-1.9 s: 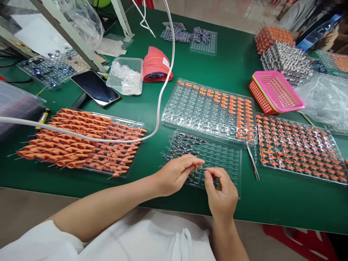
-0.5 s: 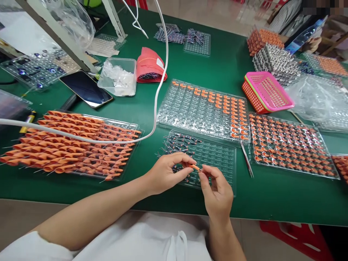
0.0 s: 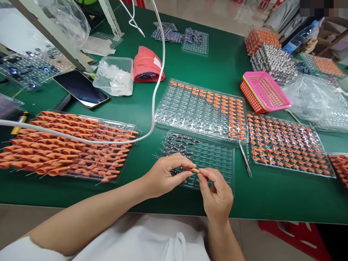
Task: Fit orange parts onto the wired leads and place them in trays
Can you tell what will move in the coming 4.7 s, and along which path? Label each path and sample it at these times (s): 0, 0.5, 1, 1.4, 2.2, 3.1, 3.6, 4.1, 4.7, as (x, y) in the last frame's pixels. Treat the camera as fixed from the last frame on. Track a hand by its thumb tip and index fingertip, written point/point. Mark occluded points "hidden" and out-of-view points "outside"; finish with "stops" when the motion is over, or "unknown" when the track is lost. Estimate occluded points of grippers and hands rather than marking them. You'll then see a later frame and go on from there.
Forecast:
orange part with wired lead: (195, 171) (195, 171) (195, 172) (195, 171) (194, 172) (174, 165) (96, 122) hidden hidden
left hand: (192, 173)/(197, 170) (193, 173)/(200, 170) (193, 175)/(200, 171) (193, 175)/(198, 171) (188, 172)/(192, 173) (174, 171)/(176, 165) (94, 123)/(96, 123) (105, 121)/(106, 116) (226, 113)/(225, 110)

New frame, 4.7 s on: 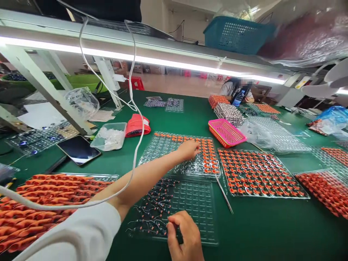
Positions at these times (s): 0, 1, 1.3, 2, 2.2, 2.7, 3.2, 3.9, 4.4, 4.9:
orange plastic shell: (198, 150) (164, 188) (162, 194) (155, 189) (153, 193) (152, 207) stops
small dark wired lead: hidden hidden hidden (170, 195) (171, 204) (166, 211) stops
left hand: (199, 152)/(198, 149) (164, 191)/(168, 182) (161, 195)/(163, 191) (157, 190)/(158, 188) (153, 198)/(159, 193) (165, 207)/(162, 215) stops
right hand: (173, 225)/(168, 224) (183, 226)/(177, 219) (185, 224)/(181, 222) (173, 195)/(172, 199) (175, 200)/(174, 203) (174, 217)/(166, 214) (173, 216)/(169, 212) (173, 216)/(168, 213) (172, 215)/(168, 213) (176, 215)/(173, 216)

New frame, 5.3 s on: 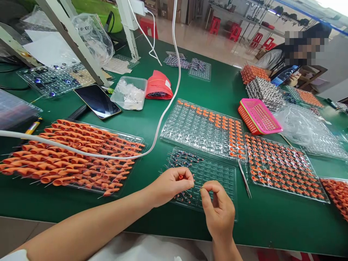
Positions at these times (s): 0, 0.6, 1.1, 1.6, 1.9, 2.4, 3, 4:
orange plastic shell: (181, 177) (186, 175) (191, 177) (193, 179) (194, 180) hidden hidden (198, 182)
small dark wired lead: (199, 188) (205, 186) (201, 183) (200, 183) (198, 182) (195, 184) (192, 184) (204, 185)
left hand: (195, 185)/(189, 186) (194, 182)/(195, 179) (192, 180)/(200, 179) (192, 181)/(201, 179) (191, 182)/(201, 179) (188, 185)/(201, 177) (187, 186)/(201, 168) (197, 184)/(199, 179)
right hand: (204, 191)/(203, 193) (210, 188)/(209, 188) (207, 188)/(205, 189) (205, 188)/(203, 189) (203, 188)/(200, 188) (200, 189)/(195, 184) (197, 189)/(192, 184) (207, 191)/(208, 188)

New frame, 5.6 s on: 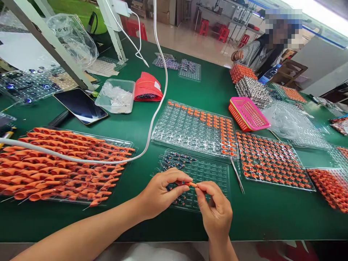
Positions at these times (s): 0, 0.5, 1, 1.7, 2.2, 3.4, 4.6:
left hand: (188, 187)/(193, 184) (188, 188)/(195, 185) (188, 188)/(195, 186) (188, 188)/(194, 185) (188, 186)/(193, 183) (182, 182)/(186, 185) (187, 188)/(191, 183)

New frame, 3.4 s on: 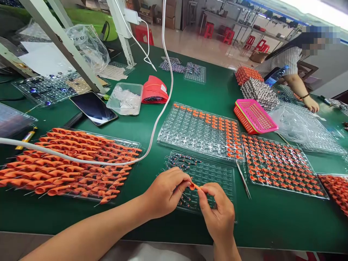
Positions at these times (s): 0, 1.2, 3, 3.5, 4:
orange plastic shell: (194, 186) (197, 188) (98, 143) hidden hidden
left hand: (188, 183)/(191, 187) (193, 190)/(196, 185) (98, 144)/(101, 144) (168, 137)/(169, 135) (216, 128)/(213, 125)

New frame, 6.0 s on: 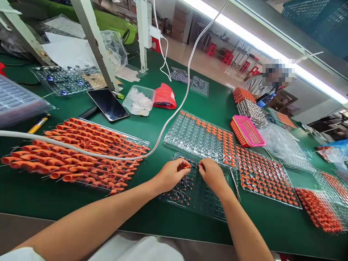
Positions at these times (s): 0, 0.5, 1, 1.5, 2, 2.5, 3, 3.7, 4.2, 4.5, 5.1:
orange plastic shell: (187, 167) (186, 172) (187, 176) (186, 178) (184, 177) (184, 176) (184, 179) (183, 178) (184, 178) (183, 180) (185, 184)
small dark wired lead: (199, 165) (203, 173) (199, 183) (199, 184) (198, 184) (197, 185) stops
left hand: (191, 169)/(191, 168) (191, 171)/(191, 170) (199, 185)/(196, 183) (197, 183)/(195, 185) (198, 181)/(193, 186) (199, 180)/(191, 184) (196, 185)/(197, 185) (200, 184)/(194, 187) (201, 184)/(193, 186) (198, 185)/(194, 189) (193, 183)/(193, 189)
right hand: (202, 165)/(200, 167) (207, 175)/(204, 175) (201, 189)/(201, 183) (201, 190)/(203, 182) (200, 191)/(201, 183) (200, 191)/(200, 186) (201, 191)/(201, 187) (202, 190)/(200, 188) (202, 190)/(199, 190) stops

